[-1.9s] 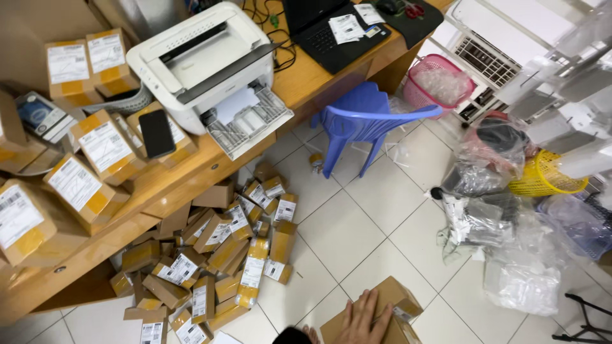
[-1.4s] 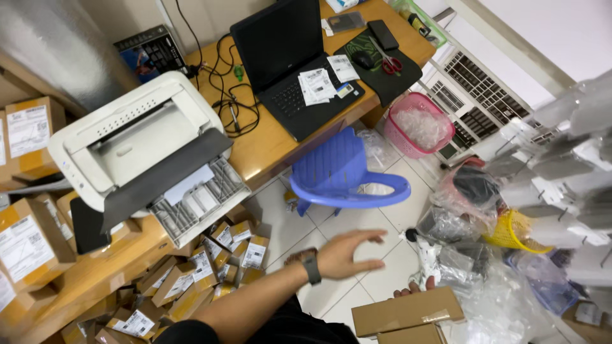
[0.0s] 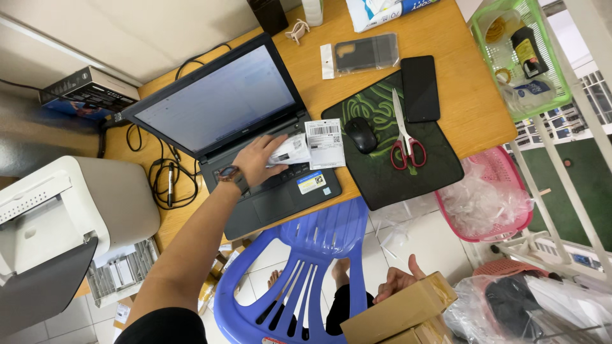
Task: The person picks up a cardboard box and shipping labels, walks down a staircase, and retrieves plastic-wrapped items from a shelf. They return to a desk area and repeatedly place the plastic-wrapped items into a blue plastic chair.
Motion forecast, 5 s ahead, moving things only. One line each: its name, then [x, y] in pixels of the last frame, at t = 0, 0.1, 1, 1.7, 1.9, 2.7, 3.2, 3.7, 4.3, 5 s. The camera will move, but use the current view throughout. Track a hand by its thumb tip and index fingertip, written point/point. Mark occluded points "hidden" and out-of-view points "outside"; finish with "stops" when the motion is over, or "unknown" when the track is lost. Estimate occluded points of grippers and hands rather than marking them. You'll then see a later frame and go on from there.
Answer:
long cardboard box: [398, 308] [399, 308] [389, 329] outside outside outside outside outside outside outside
short cardboard box: [421, 334] [422, 335] outside outside outside outside outside outside outside outside
stack of shipping labels: [298, 148] [308, 145] [319, 222] outside outside outside outside outside outside outside
left hand: [284, 169]/[286, 136] [295, 164]/[296, 129] [320, 217]/[328, 195] outside outside outside outside outside outside outside
right hand: [414, 256]/[392, 283] [414, 257]/[393, 284] [398, 269]/[352, 266] outside outside outside outside outside outside outside

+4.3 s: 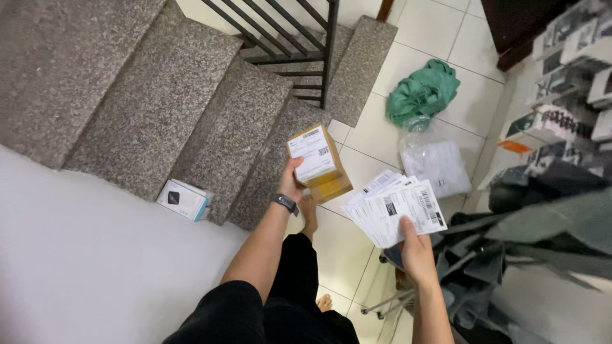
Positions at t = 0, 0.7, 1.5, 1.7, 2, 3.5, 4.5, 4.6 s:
long cardboard box: [329, 183] [236, 146] [241, 124] [241, 124] hidden hidden hidden hidden
short cardboard box: [313, 155] [233, 141] [233, 112] [233, 112] [233, 112] hidden hidden hidden
stack of shipping labels: [397, 209] [286, 128] [366, 60] [411, 29] outside outside outside outside
left hand: [302, 154]/[308, 143] [229, 135]/[207, 148] [356, 53]/[356, 43] [398, 20]/[395, 6] outside outside outside outside
right hand: [407, 220]/[400, 209] [294, 122]/[289, 128] [373, 68]/[367, 69] [418, 35]/[409, 37] outside outside outside outside

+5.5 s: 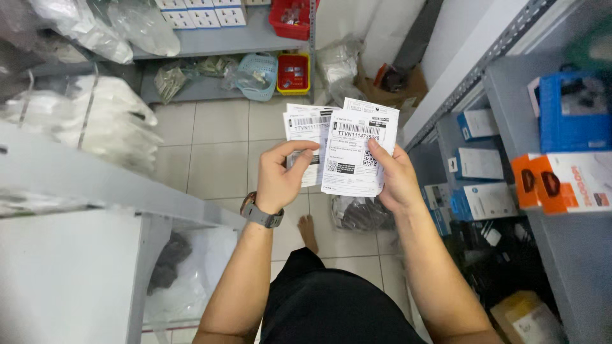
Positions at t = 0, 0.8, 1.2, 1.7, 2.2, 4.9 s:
stack of shipping labels: [344, 148] outside outside outside outside outside
left hand: [311, 151]/[316, 147] outside outside outside outside unknown
right hand: [373, 143]/[361, 139] outside outside outside outside outside

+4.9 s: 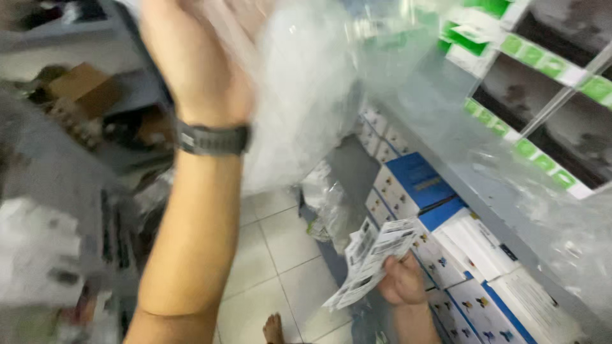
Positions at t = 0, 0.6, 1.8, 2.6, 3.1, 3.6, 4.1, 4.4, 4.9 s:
stack of shipping labels: [373, 260] outside hidden hidden hidden hidden hidden hidden hidden
right hand: [392, 256]/[384, 239] outside unknown

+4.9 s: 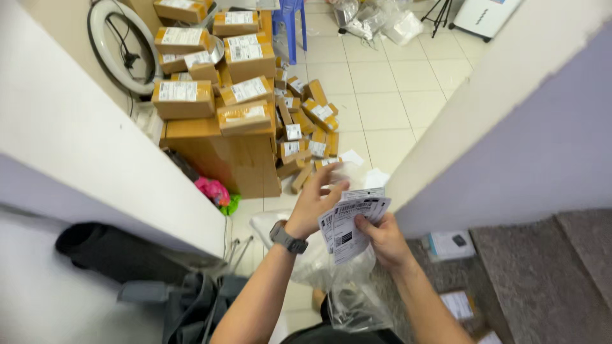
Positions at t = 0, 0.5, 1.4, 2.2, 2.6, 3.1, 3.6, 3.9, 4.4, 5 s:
stack of shipping labels: [352, 224] [358, 89] [405, 1] outside outside stops
large clear plastic bag: [330, 277] [341, 117] [386, 12] outside outside outside outside outside outside outside
blue plastic chair: [289, 24] [289, 24] [289, 24] [289, 24] [293, 25] [310, 23] outside outside stops
left hand: [343, 182]/[341, 169] [352, 84]/[349, 86] outside outside [295, 11]/[284, 27] [312, 9]/[298, 15] outside outside outside outside
right hand: [358, 218]/[350, 212] [364, 91]/[358, 91] [407, 6]/[403, 10] outside outside outside outside outside outside outside

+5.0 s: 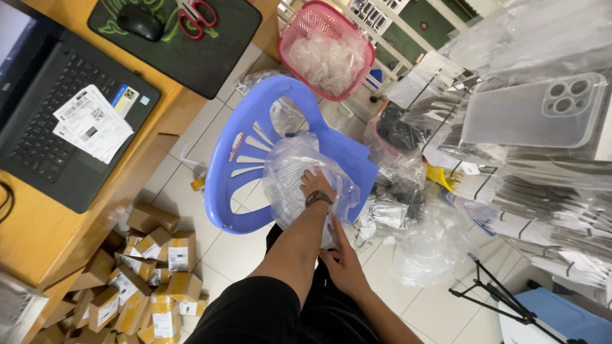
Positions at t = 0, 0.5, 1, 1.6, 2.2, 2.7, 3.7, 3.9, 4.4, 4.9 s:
large clear plastic bag: [308, 183] [310, 194] [322, 202] stops
bundle of wrapped phone cases: [301, 182] [312, 202] [399, 199] [526, 262] [578, 240] [540, 235] [565, 285] [562, 241] [584, 264] [586, 238]
wrapped clear phone case: hidden hidden hidden [553, 218] outside hidden hidden hidden hidden hidden
left hand: [342, 187]/[309, 157] [301, 207]/[278, 172] [359, 256]/[331, 190] outside unknown
right hand: [322, 252]/[334, 215] [334, 240]/[352, 212] [394, 230]/[395, 198] [476, 249]/[495, 208] [546, 258]/[565, 233] [526, 251]/[566, 213] [539, 235]/[521, 191] [536, 237]/[506, 201] [526, 253]/[526, 217] [554, 271]/[572, 237]

